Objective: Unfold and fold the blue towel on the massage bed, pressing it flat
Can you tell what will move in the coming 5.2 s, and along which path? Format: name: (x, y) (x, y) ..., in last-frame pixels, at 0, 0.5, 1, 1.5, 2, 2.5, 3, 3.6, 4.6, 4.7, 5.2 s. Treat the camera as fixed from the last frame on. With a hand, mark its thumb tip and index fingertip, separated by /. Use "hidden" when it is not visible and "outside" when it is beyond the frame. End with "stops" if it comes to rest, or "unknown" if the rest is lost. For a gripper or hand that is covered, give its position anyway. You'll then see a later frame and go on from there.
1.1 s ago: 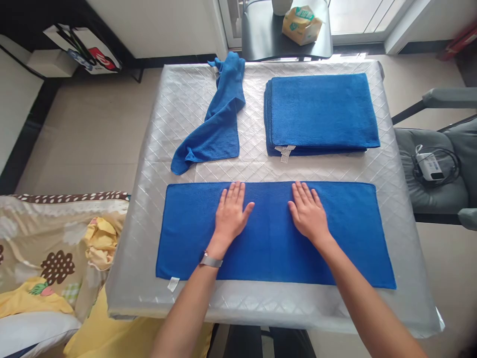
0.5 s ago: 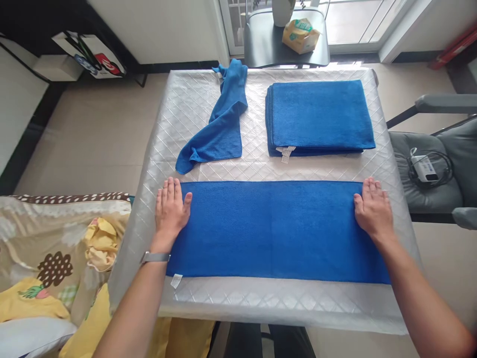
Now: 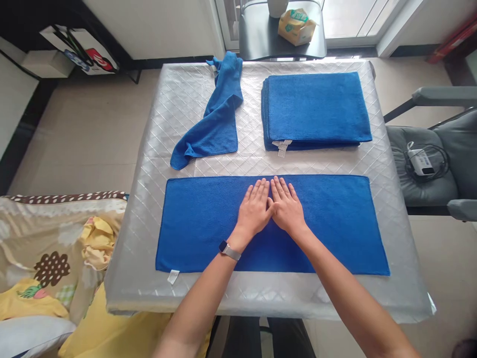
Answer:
left hand: (277, 204)/(269, 182) (196, 194)/(185, 178) (226, 199)/(216, 178) (242, 198)/(234, 178) (196, 195)/(183, 178) (256, 222)/(246, 199) (181, 231)/(165, 215) (248, 249)/(236, 226) (253, 247)/(241, 222) (272, 242)/(262, 216) (274, 237)/(263, 213)
right hand: (271, 199)/(271, 181) (343, 192)/(351, 175) (313, 199)/(316, 178) (295, 193)/(298, 174) (347, 196)/(356, 177) (286, 214)/(291, 193) (359, 221)/(374, 203) (287, 244)/(291, 225) (300, 241)/(306, 221) (278, 236)/(281, 215) (274, 230)/(277, 210)

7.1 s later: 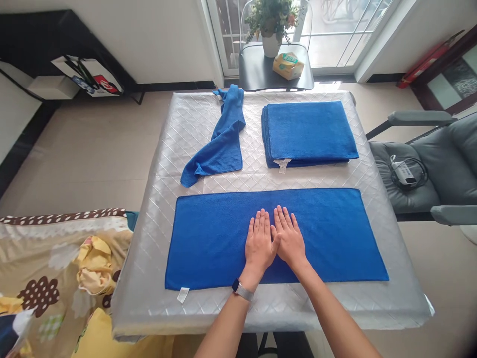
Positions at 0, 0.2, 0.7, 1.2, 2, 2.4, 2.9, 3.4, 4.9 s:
left hand: (279, 233)/(268, 212) (278, 233)/(267, 212) (276, 231)/(268, 212) (278, 232)/(267, 212) (279, 233)/(268, 213) (233, 243)/(221, 223) (204, 243)/(191, 224) (278, 213)/(269, 194) (203, 205)/(197, 191)
right hand: (272, 227)/(274, 209) (272, 227)/(274, 209) (272, 227)/(273, 209) (272, 228)/(273, 209) (271, 229)/(270, 211) (309, 229)/(313, 210) (342, 228)/(346, 211) (272, 210)/(270, 194) (340, 200)/(344, 186)

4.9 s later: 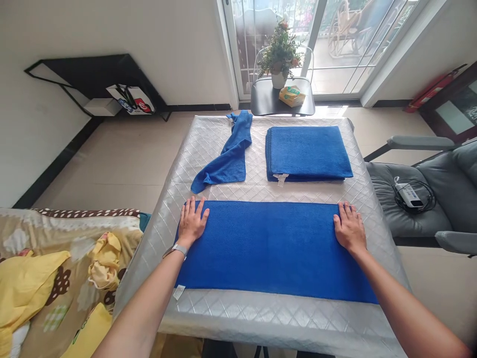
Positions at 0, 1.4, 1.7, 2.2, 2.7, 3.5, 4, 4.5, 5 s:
right hand: (336, 216)/(340, 203) (337, 217)/(340, 204) (336, 217)/(340, 203) (337, 216)/(340, 204) (336, 216)/(340, 204) (336, 216)/(340, 204) (290, 221)/(290, 202) (287, 218)/(289, 203) (339, 218)/(345, 203)

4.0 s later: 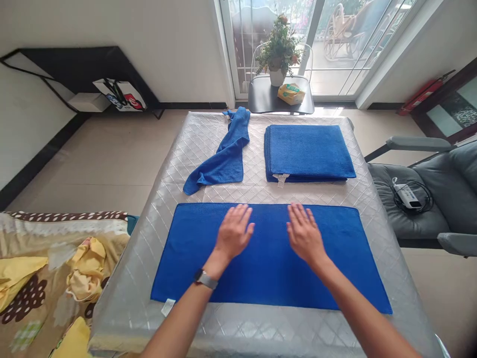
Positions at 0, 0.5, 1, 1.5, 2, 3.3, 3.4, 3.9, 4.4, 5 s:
left hand: (248, 223)/(249, 206) (253, 224)/(249, 206) (197, 214)/(193, 201) (263, 225)/(261, 204) (231, 223)/(225, 206) (277, 229)/(273, 210) (270, 227)/(266, 209) (199, 215)/(191, 202) (196, 214)/(189, 202) (207, 216)/(201, 201)
right hand: (291, 224)/(291, 204) (288, 221)/(289, 204) (342, 220)/(347, 204) (276, 227)/(274, 207) (315, 222)/(320, 204) (270, 226)/(268, 209) (275, 224)/(274, 208) (337, 221)/(343, 206) (341, 221)/(347, 206) (323, 223)/(326, 205)

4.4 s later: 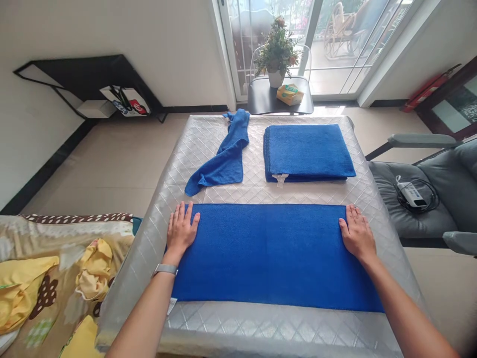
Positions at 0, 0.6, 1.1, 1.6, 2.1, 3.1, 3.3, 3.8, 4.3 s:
left hand: (198, 214)/(191, 202) (208, 216)/(202, 201) (265, 225)/(260, 206) (200, 216)/(193, 204) (198, 216)/(191, 203) (227, 218)/(221, 201) (270, 223)/(266, 206) (234, 222)/(228, 205) (195, 216)/(189, 204)
right hand: (341, 220)/(347, 205) (323, 222)/(326, 204) (285, 222)/(285, 204) (340, 219)/(345, 203) (340, 218)/(346, 204) (313, 219)/(315, 202) (273, 223)/(271, 206) (305, 221)/(308, 204) (335, 220)/(341, 204)

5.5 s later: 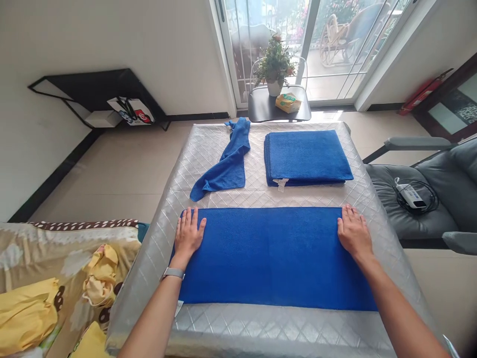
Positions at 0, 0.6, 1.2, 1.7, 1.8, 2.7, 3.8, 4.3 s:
left hand: (204, 220)/(196, 208) (204, 220)/(196, 207) (203, 219)/(196, 208) (251, 225)/(248, 209) (269, 227)/(265, 209) (211, 217)/(206, 204) (198, 217)/(193, 205) (198, 217)/(194, 205)
right hand: (337, 219)/(340, 204) (282, 225)/(284, 209) (334, 220)/(340, 205) (335, 220)/(340, 205) (335, 220)/(340, 205) (336, 220)/(341, 206) (335, 219)/(340, 204) (271, 226)/(274, 208)

